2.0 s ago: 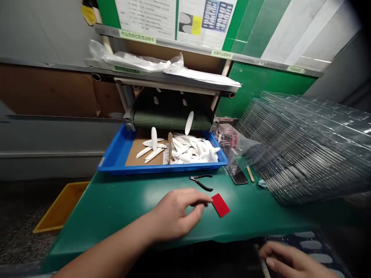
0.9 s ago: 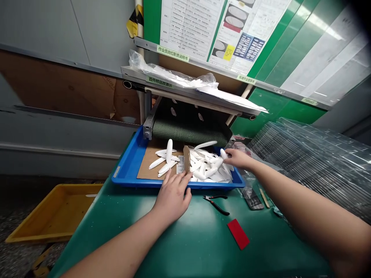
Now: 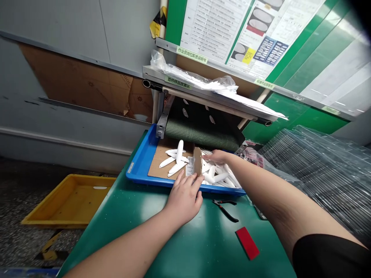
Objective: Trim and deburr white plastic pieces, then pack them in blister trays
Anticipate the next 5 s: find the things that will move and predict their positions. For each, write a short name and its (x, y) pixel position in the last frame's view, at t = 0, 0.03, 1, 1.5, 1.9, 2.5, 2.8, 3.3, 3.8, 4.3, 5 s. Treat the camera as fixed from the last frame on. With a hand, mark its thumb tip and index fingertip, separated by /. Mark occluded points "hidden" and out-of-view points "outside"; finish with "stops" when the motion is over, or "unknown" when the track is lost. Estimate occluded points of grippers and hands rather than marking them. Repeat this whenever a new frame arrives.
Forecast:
bunch of white plastic pieces: (213, 164) (213, 164) (217, 154) (228, 153) (212, 190) (215, 193) (207, 201) (201, 196) (202, 192) (202, 190) (202, 193)
left hand: (199, 191)/(205, 177) (199, 191)/(204, 177) (199, 191)/(205, 178) (200, 187)/(205, 175) (213, 199)/(207, 172) (222, 213)/(211, 186) (222, 212)/(212, 193) (216, 198)/(209, 183) (212, 191)/(212, 187) (208, 187)/(207, 186) (205, 188)/(203, 178)
right hand: (205, 156)/(210, 157) (205, 156)/(210, 156) (219, 156)/(222, 154) (222, 165)/(218, 160) (202, 211)/(196, 200) (202, 202)/(200, 190) (200, 205)/(198, 193) (202, 212)/(201, 190) (213, 193)/(205, 191) (213, 190)/(208, 193) (214, 189)/(211, 193)

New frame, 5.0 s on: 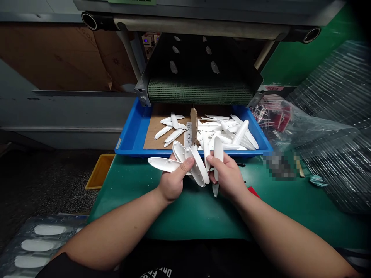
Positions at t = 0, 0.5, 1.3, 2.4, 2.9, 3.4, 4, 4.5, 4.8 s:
bunch of white plastic pieces: (192, 161) (191, 162) (188, 162) (188, 165) (190, 165) (188, 165) (192, 170) (188, 165) (190, 165)
left hand: (192, 156)/(193, 145) (189, 153)/(194, 150) (194, 154)/(197, 158) (199, 156)/(194, 152) (203, 160)/(196, 156) (198, 154)/(192, 153) (200, 153)/(196, 150) (189, 146)/(193, 149) (193, 151)/(193, 150)
right hand: (207, 155)/(206, 160) (211, 163)/(209, 165) (199, 171)/(200, 175) (198, 169)/(200, 175) (197, 166)/(196, 171) (220, 158)/(207, 158) (225, 175)/(227, 174) (206, 198)/(197, 198) (205, 179)/(204, 173)

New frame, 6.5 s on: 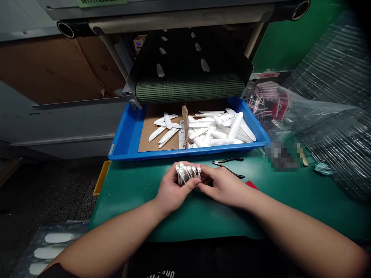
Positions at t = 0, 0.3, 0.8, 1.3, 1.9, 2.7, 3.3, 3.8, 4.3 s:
bunch of white plastic pieces: (188, 173) (189, 175) (193, 177) (193, 176) (194, 178) (193, 175) (194, 177) (194, 180) (189, 182)
left hand: (199, 179)/(194, 168) (200, 183)/(195, 169) (203, 187)/(197, 171) (190, 179)/(191, 172) (191, 180)/(192, 174) (191, 177)/(191, 170) (193, 182)/(195, 172) (198, 189)/(199, 173) (200, 188)/(197, 176)
right hand: (197, 186)/(187, 171) (198, 187)/(190, 179) (195, 189)/(190, 185) (189, 191)/(190, 185) (192, 191)/(198, 188) (194, 187)/(199, 185) (190, 190)/(196, 184) (190, 192)/(195, 183) (191, 194)/(191, 176)

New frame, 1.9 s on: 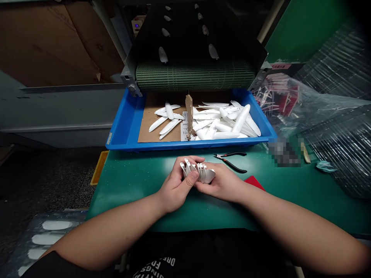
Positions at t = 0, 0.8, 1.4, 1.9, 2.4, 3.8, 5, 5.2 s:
left hand: (195, 173)/(196, 167) (195, 170)/(195, 163) (197, 176)/(199, 165) (202, 182)/(204, 166) (205, 181)/(202, 169) (206, 180)/(205, 165) (208, 192)/(209, 165) (209, 192)/(210, 166)
right hand: (194, 184)/(201, 182) (197, 181)/(201, 179) (193, 183)/(199, 177) (192, 185)/(197, 176) (192, 187)/(193, 169) (203, 184)/(202, 182) (194, 190)/(195, 185) (194, 191)/(192, 181)

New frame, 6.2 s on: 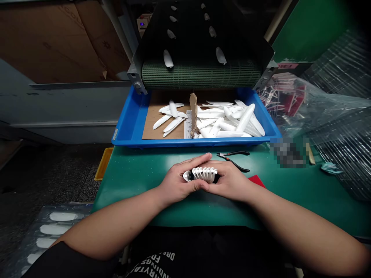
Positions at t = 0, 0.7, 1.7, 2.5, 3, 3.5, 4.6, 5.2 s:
bunch of white plastic pieces: (200, 175) (199, 177) (200, 179) (189, 199) outside outside (185, 160) (184, 155)
white oval plastic piece: hidden hidden hidden hidden hidden hidden (249, 108) (221, 153)
left hand: (210, 189)/(210, 155) (216, 189)/(221, 169) (216, 194)/(221, 170) (213, 194)/(208, 176) outside outside (204, 156)/(201, 144) (204, 157)/(202, 142)
right hand: (196, 187)/(195, 176) (200, 187)/(191, 181) (195, 190)/(184, 180) (222, 181)/(210, 165) (195, 277)/(180, 273) outside/(185, 265) (246, 104)/(247, 99) (217, 144)/(215, 149)

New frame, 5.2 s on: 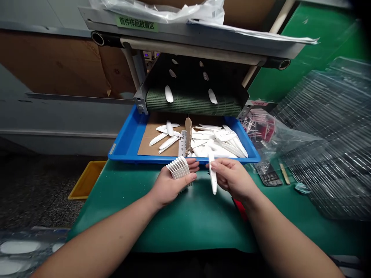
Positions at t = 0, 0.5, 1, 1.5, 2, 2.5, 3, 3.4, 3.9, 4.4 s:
bunch of white plastic pieces: (180, 172) (185, 178) (189, 179) (187, 179) (188, 180) (185, 181) (186, 180) stops
white oval plastic piece: (212, 171) (198, 173) (196, 177) hidden hidden hidden hidden hidden hidden hidden
white oval plastic piece: hidden hidden hidden hidden (227, 147) (217, 171) (199, 175) (198, 174) hidden hidden
left hand: (198, 175)/(196, 161) (202, 181)/(203, 168) (206, 185)/(209, 170) (203, 180)/(201, 167) (203, 182)/(201, 169) (198, 177)/(200, 168) (201, 180)/(201, 170) (201, 181)/(202, 170) stops
right hand: (209, 163)/(207, 168) (200, 173)/(202, 182) (196, 176)/(203, 180) (217, 158)/(219, 163) (236, 148)/(234, 149) (218, 167)/(218, 169) (202, 173)/(201, 169) (202, 177)/(201, 167) (200, 180)/(197, 167) (202, 179)/(198, 169)

